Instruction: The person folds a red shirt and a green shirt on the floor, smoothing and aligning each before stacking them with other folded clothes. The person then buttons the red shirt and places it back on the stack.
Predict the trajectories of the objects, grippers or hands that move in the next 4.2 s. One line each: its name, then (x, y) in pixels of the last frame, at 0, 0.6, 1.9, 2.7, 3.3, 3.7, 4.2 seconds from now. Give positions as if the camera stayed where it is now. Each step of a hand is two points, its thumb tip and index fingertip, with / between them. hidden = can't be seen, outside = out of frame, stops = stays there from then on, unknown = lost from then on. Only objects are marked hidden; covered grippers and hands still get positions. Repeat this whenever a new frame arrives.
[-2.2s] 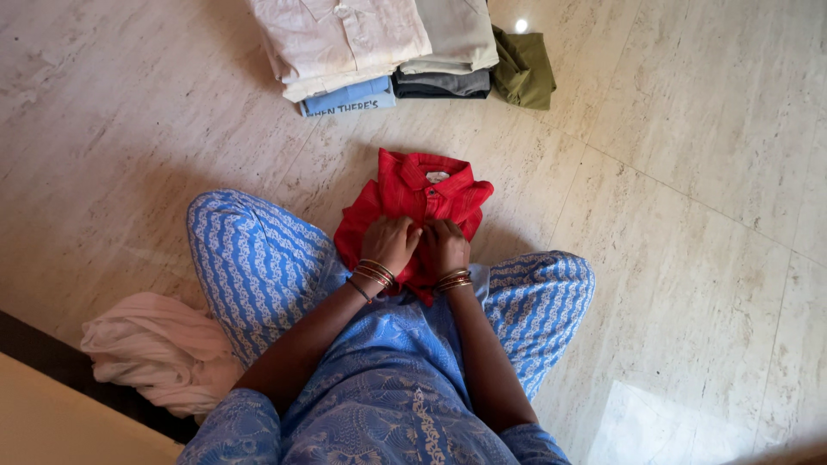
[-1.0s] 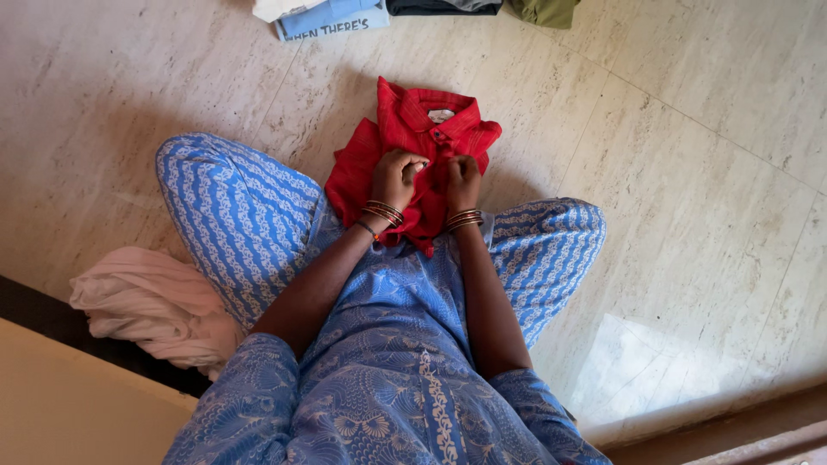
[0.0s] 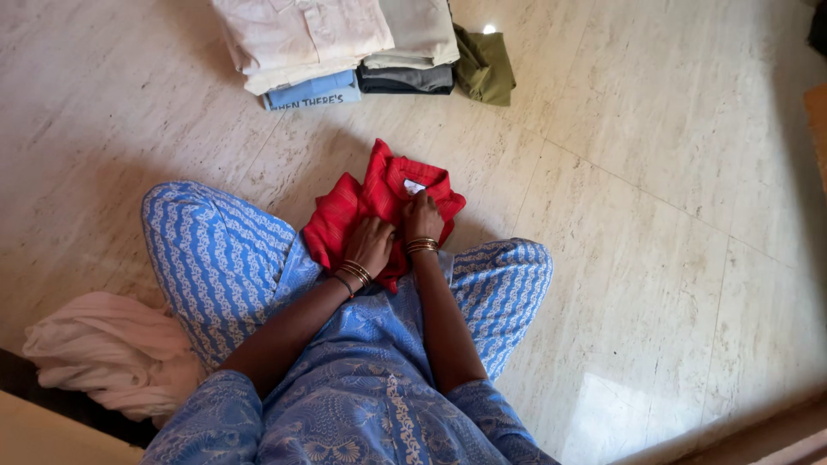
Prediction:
left hand: (389, 237)/(391, 228) (387, 222)/(385, 214) (389, 218)/(380, 216) (384, 215)/(384, 204) (389, 209)/(380, 206) (398, 219)/(390, 216) (392, 213)/(394, 204)
right hand: (410, 203)/(416, 202) (392, 227)/(399, 224) (397, 217)/(404, 222) (403, 222)/(417, 215) (400, 218)/(413, 215) (405, 221)/(415, 222) (427, 211)/(424, 209)

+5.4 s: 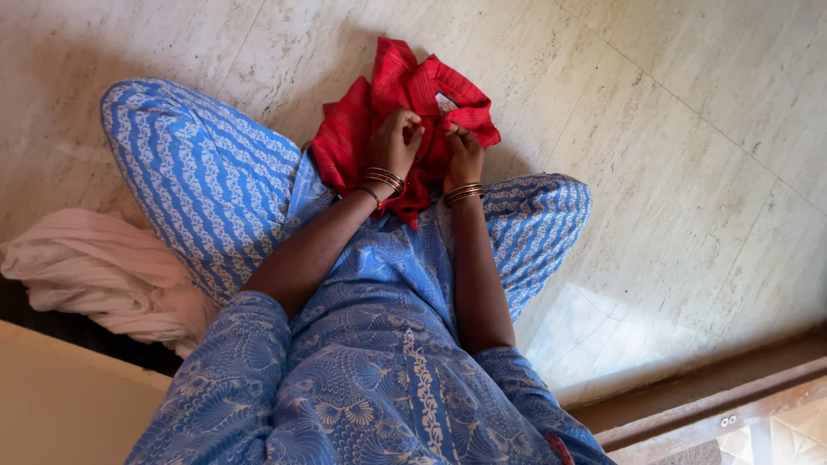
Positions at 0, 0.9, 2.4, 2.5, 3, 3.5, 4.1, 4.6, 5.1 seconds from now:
right hand: (448, 133)/(449, 125) (433, 139)/(442, 132) (436, 135)/(441, 131) (433, 134)/(439, 130) (425, 136)/(431, 132) (425, 135)/(428, 135) (424, 136)/(432, 133) (419, 145)/(427, 137) (418, 143)/(429, 139)

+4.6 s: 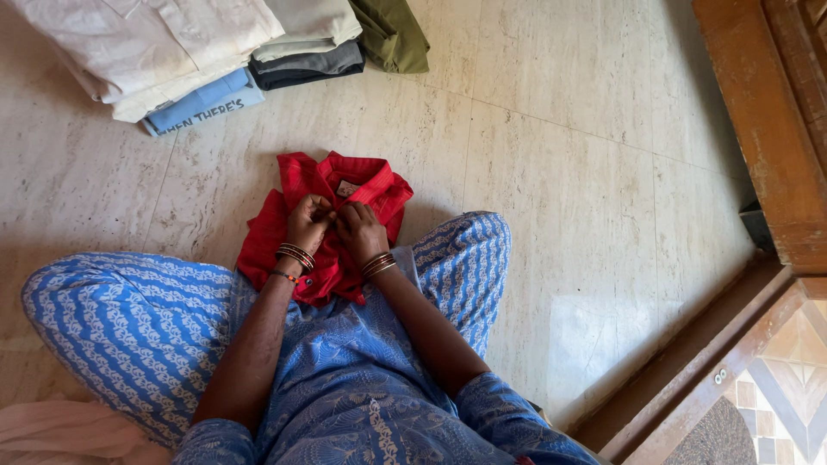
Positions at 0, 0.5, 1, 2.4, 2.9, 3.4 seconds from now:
left hand: (334, 214)/(327, 205) (334, 216)/(326, 205) (330, 211)/(317, 202) (337, 209)/(331, 200) (334, 197)/(325, 190) (341, 222)/(338, 204)
right hand: (339, 221)/(343, 212) (339, 219)/(347, 212) (341, 218)/(345, 212) (342, 211)/(354, 206) (351, 219)/(360, 214) (346, 221)/(360, 200)

